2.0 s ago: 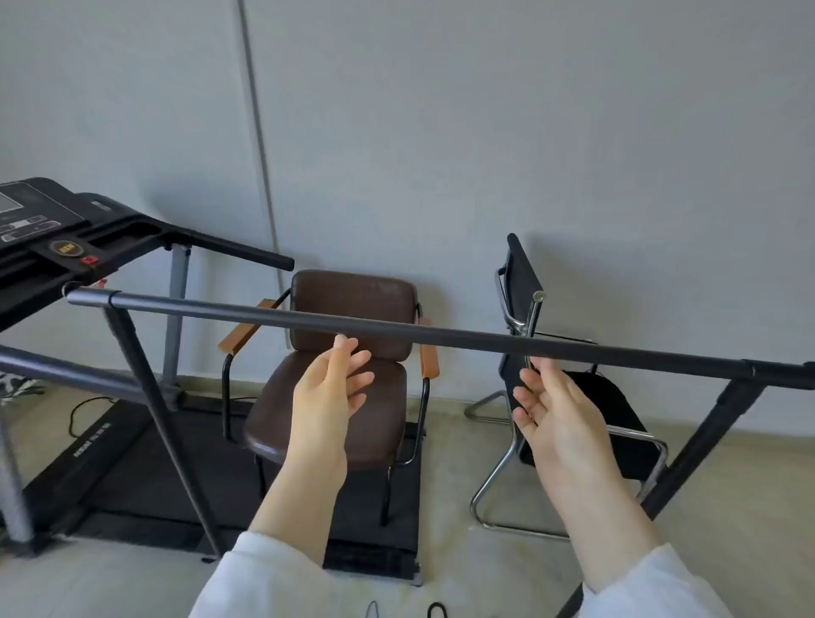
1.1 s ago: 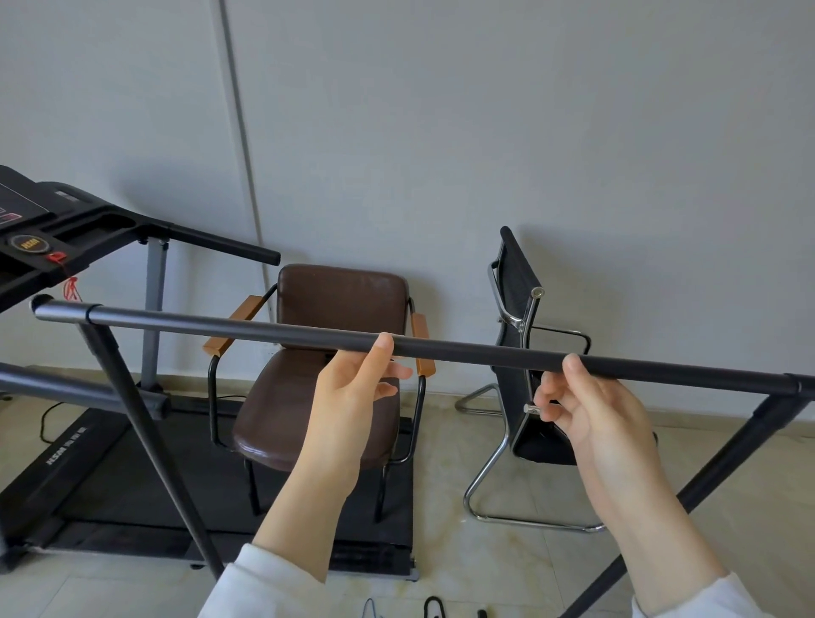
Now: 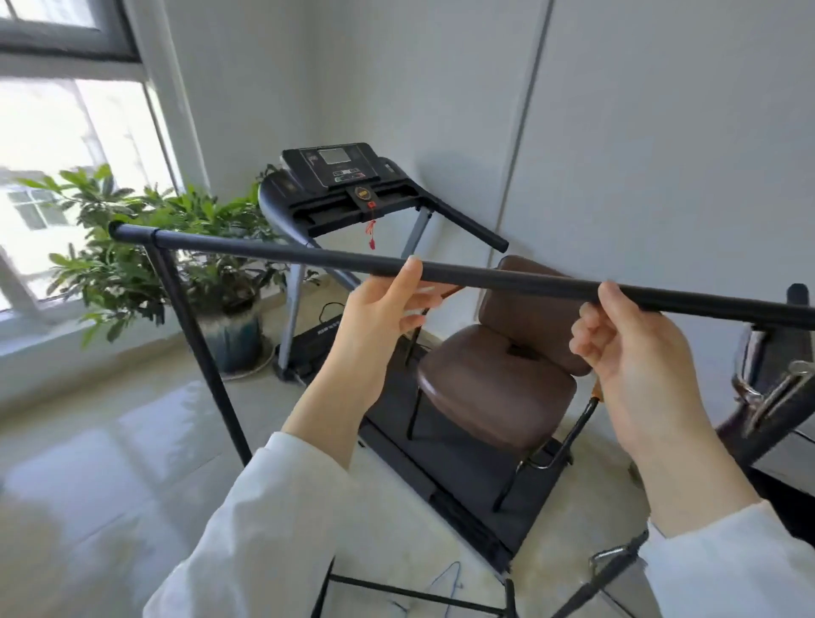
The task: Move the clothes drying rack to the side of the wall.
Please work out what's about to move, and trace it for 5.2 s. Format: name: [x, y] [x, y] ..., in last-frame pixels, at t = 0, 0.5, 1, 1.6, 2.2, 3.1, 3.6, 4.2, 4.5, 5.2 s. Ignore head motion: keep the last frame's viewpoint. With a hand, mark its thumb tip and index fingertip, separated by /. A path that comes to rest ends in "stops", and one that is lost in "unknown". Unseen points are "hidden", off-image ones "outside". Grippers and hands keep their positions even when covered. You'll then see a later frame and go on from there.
black clothes drying rack: [465, 276] [130, 311] hidden hidden hidden hidden hidden hidden hidden hidden
left hand: [417, 256]/[437, 271] [2, 306]/[28, 337] unknown
right hand: [599, 277]/[587, 324] [309, 275]/[301, 309] outside unknown

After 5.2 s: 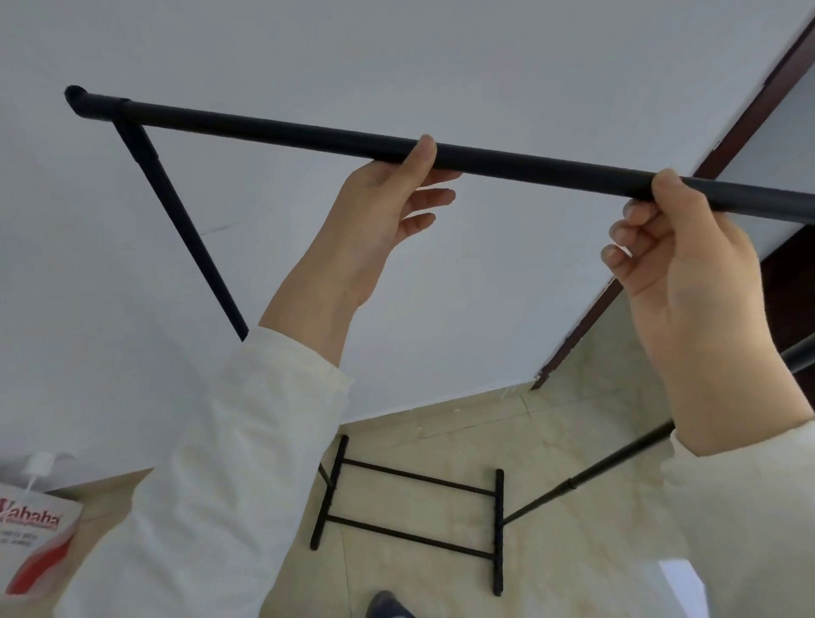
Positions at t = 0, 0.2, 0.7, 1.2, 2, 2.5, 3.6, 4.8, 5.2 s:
black clothes drying rack: [484, 162] [459, 148] [486, 141] [529, 156] [530, 155] [620, 177] [553, 116] [628, 102] [628, 102]
left hand: [429, 134]/[453, 153] [418, 126]/[444, 144] [425, 121]/[450, 136] [454, 143]/[480, 156] [776, 183]/[792, 168] outside [743, 99]/[712, 100] [783, 84]/[760, 69] outside
right hand: [657, 174]/[649, 187] [640, 169]/[631, 182] [643, 162]/[636, 174] [665, 182]/[659, 189] [788, 370]/[785, 369] [793, 365]/[810, 350] [705, 214]/[702, 207] [728, 209]/[724, 203] outside

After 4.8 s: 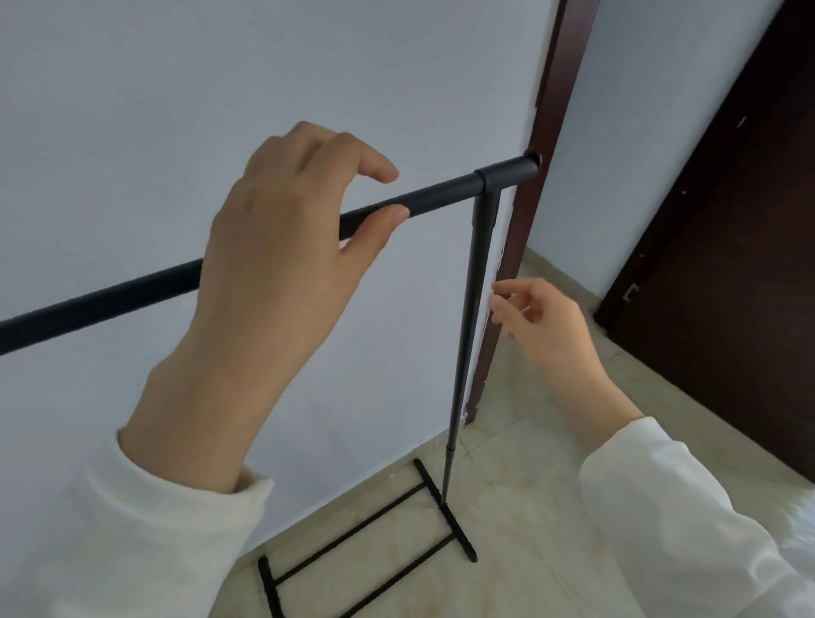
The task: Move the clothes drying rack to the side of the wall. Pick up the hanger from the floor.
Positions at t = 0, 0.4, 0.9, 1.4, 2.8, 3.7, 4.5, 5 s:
left hand: [401, 193]/[386, 164] [648, 456]/[660, 461] unknown
right hand: [491, 294]/[491, 283] [723, 502]/[715, 496] unknown

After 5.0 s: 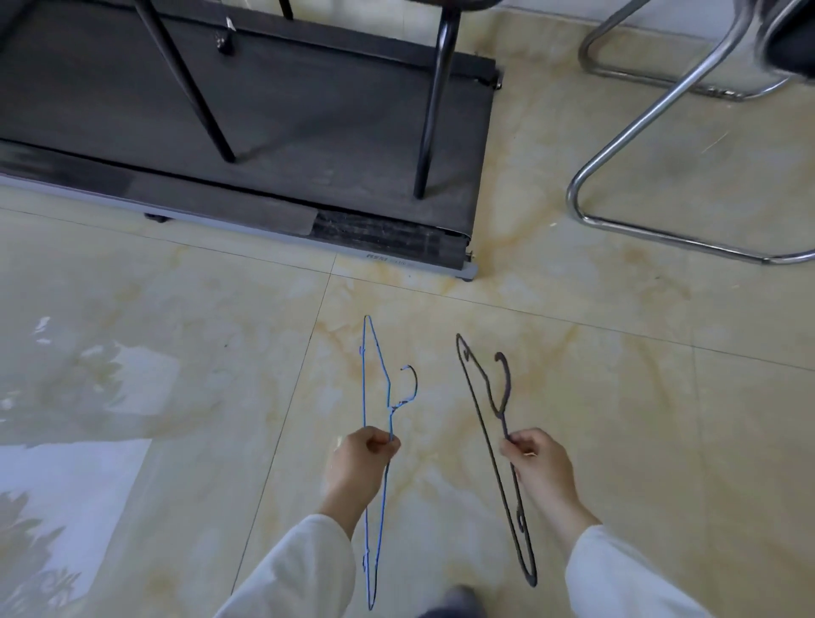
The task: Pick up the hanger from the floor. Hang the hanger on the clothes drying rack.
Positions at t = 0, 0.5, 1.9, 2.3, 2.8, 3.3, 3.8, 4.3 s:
blue wire hanger: [378, 446] outside hidden hidden hidden hidden hidden hidden
black plastic hanger: [500, 449] outside hidden hidden hidden hidden hidden hidden
right hand: [497, 443]/[504, 443] outside unknown

